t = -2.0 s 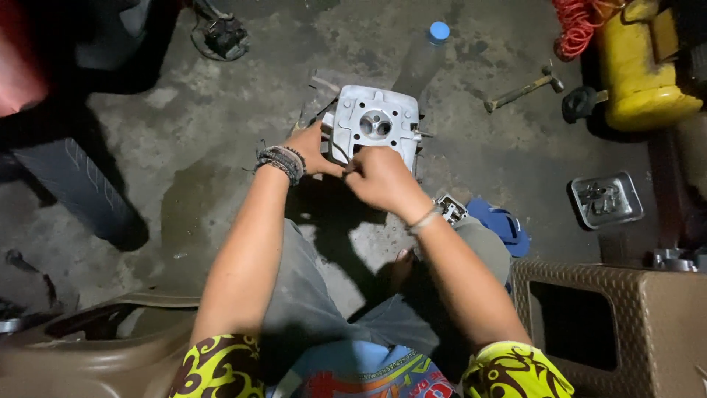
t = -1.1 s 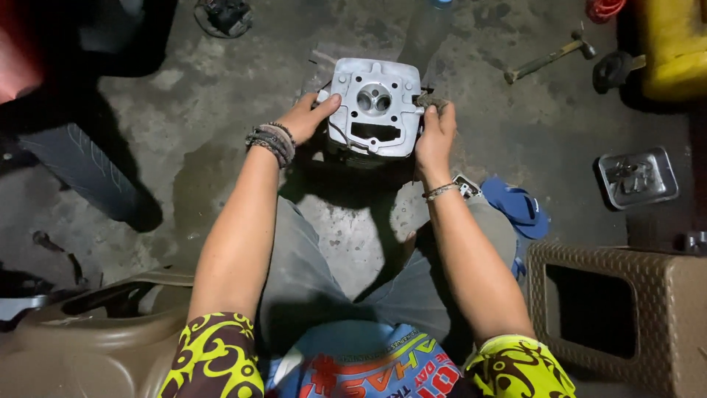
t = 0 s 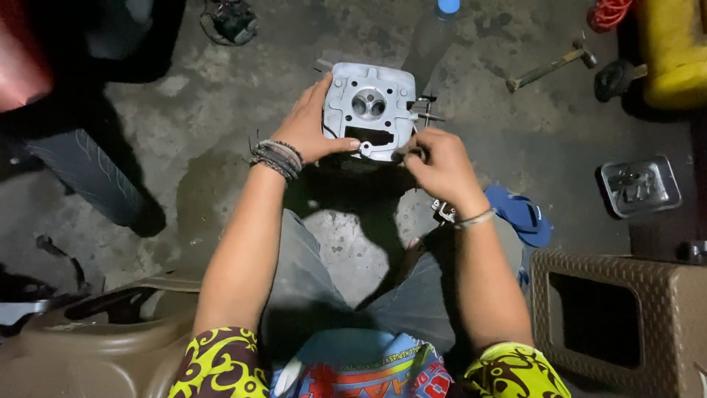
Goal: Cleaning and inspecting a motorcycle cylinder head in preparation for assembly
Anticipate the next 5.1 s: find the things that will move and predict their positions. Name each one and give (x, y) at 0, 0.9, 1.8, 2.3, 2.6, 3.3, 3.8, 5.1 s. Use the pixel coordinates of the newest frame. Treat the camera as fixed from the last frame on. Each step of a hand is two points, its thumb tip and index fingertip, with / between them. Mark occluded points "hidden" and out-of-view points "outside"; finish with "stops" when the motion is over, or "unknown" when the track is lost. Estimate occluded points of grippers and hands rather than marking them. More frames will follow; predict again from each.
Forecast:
dirty gray-brown rag: (407, 151) (397, 121) (396, 118) (417, 123) (412, 135) (396, 133) (454, 111) (402, 122)
left hand: (353, 147)/(327, 74) (373, 151)/(348, 83) (386, 126)/(381, 119) (397, 146)/(397, 103) (396, 134)/(397, 129) (384, 120)/(385, 114) (397, 144)/(398, 129) (376, 98)/(384, 101)
right hand: (414, 159)/(410, 154) (401, 119)/(403, 101) (421, 115)/(418, 110) (437, 122)/(444, 107) (425, 123)/(424, 98) (411, 122)/(412, 113) (488, 95)/(480, 93) (459, 95)/(453, 86)

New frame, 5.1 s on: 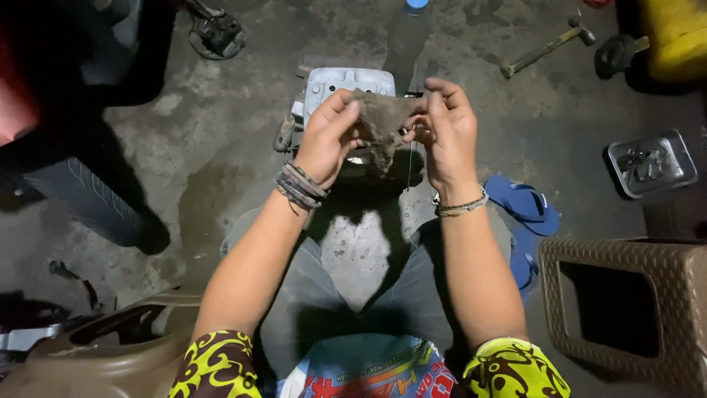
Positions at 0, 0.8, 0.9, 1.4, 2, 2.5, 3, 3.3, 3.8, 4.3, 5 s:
dirty gray-brown rag: (383, 125) (396, 123) (410, 137) (379, 118) (397, 140) hidden hidden hidden hidden hidden (375, 112)
left hand: (354, 103)/(363, 106) (343, 113)/(337, 111) (357, 114)/(347, 107) (373, 126)/(382, 134) (336, 114)/(320, 78) (342, 104)/(318, 74) (332, 100)/(318, 69) (330, 107)/(320, 73) (329, 105)/(321, 72) (326, 100)/(320, 72) (327, 97)/(320, 68)
right hand: (437, 93)/(432, 84) (425, 129)/(422, 131) (439, 134)/(433, 137) (389, 122)/(404, 93) (422, 105)/(416, 95) (350, 161)/(363, 119) (339, 152)/(365, 109) (338, 120)/(365, 82) (343, 129)/(369, 91) (342, 163)/(365, 124) (381, 119)/(377, 97)

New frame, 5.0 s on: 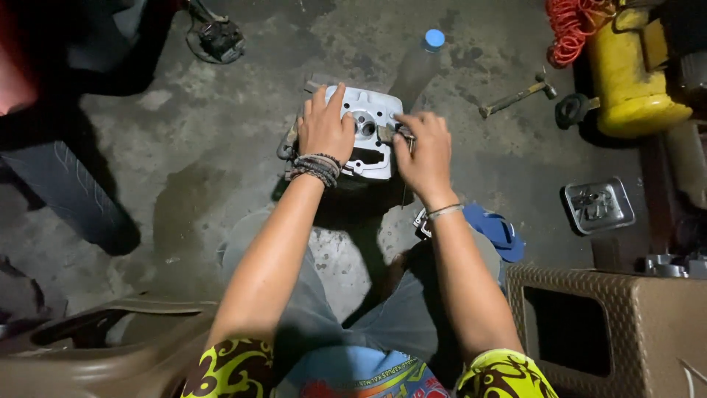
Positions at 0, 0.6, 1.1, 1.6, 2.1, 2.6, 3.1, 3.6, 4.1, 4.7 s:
dirty gray-brown rag: (389, 133) (380, 134) (380, 113) (376, 101) (376, 121) (371, 146) (362, 156) (377, 121) (394, 139) (381, 140)
left hand: (347, 114)/(341, 86) (346, 117)/(341, 89) (345, 113)/(340, 85) (345, 115)/(339, 87) (344, 118)/(338, 90) (343, 115)/(338, 88) (343, 116)/(336, 89) (341, 119)/(334, 90) (354, 127)/(349, 92) (373, 154)/(362, 109)
right hand: (394, 139)/(393, 119) (380, 137)/(385, 135) (384, 116)/(389, 116) (377, 104)/(385, 103) (377, 129)/(385, 126) (375, 150)/(380, 148) (373, 155)/(369, 158) (378, 126)/(378, 119) (397, 143)/(397, 140) (382, 147)/(381, 142)

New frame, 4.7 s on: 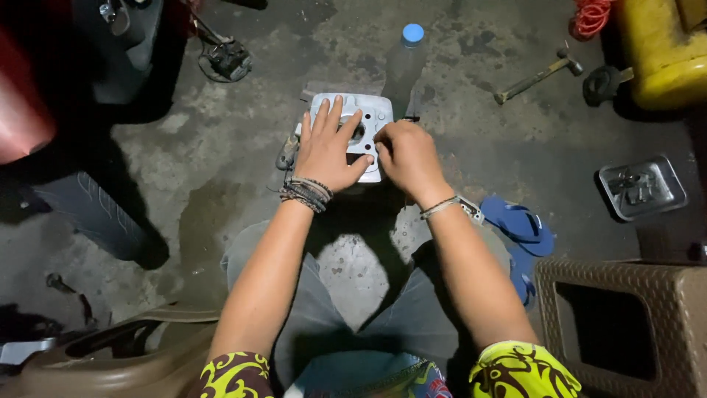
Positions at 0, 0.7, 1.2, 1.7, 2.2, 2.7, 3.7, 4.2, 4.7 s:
dirty gray-brown rag: (380, 140) (392, 162) (391, 133) (400, 135) (400, 110) (388, 122) (390, 117) (398, 106) (380, 113)
left hand: (372, 156)/(359, 112) (372, 156)/(359, 113) (371, 153)/(358, 112) (372, 154)/(360, 113) (372, 154)/(360, 112) (374, 154)/(360, 112) (374, 154)/(361, 111) (375, 154)/(360, 111) (359, 152)/(335, 101)
right hand: (382, 148)/(380, 143) (392, 171)/(394, 172) (397, 136)/(395, 133) (404, 139)/(405, 136) (405, 108)/(404, 106) (394, 121)/(393, 121) (393, 117)/(394, 115) (400, 106)/(401, 104) (385, 114)/(384, 112)

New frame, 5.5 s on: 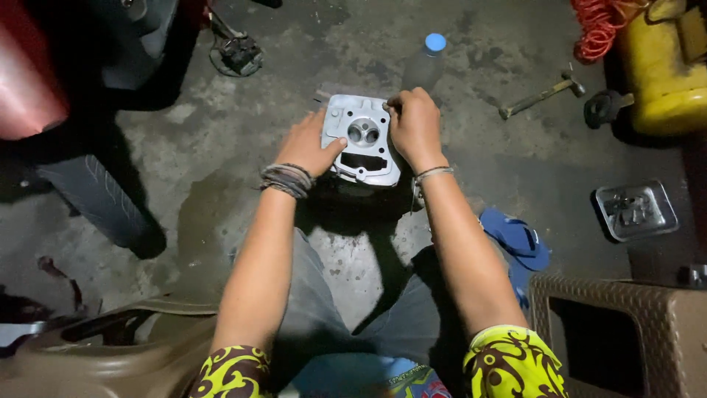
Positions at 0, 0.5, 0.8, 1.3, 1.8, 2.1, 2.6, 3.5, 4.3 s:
dirty gray-brown rag: (389, 107) (358, 95) (353, 96) (344, 98) (335, 99) (345, 94) (364, 95) (345, 92) (338, 106)
left hand: (345, 138)/(323, 110) (349, 135)/(327, 109) (350, 132)/(327, 108) (353, 140)/(327, 107) (347, 144)/(313, 99) (352, 144)/(308, 112) (353, 153)/(316, 118) (359, 159)/(320, 119) (361, 166)/(321, 123)
right hand: (393, 112)/(392, 109) (361, 95)/(361, 92) (374, 106)/(372, 103) (364, 103)/(369, 97) (338, 110)/(342, 102) (355, 97)/(354, 91) (363, 91)/(367, 93) (347, 92)/(350, 88) (340, 107)/(347, 102)

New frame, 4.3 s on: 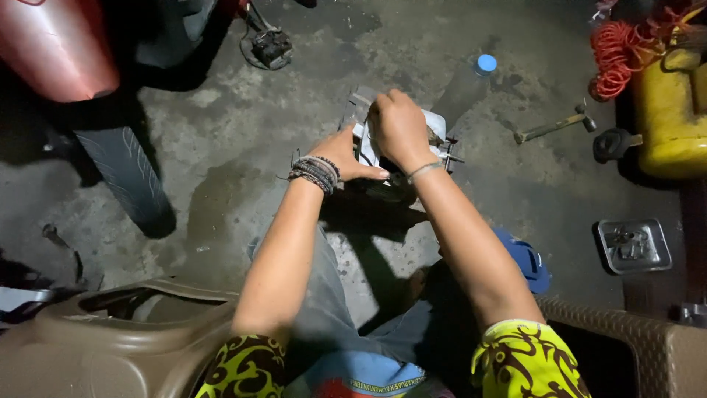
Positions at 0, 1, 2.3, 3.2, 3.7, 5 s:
dirty gray-brown rag: (372, 115) (411, 175) (409, 148) (399, 152) (385, 153) (399, 184)
left hand: (392, 175)/(353, 130) (370, 165)/(350, 115) (352, 162)/(352, 158) (361, 177)/(356, 175) (375, 157)/(371, 149) (376, 178)/(372, 148)
right hand: (374, 116)/(382, 112) (413, 181)/(408, 173) (408, 156)/(408, 147) (393, 158)/(396, 149) (380, 168)/(383, 147) (401, 190)/(407, 185)

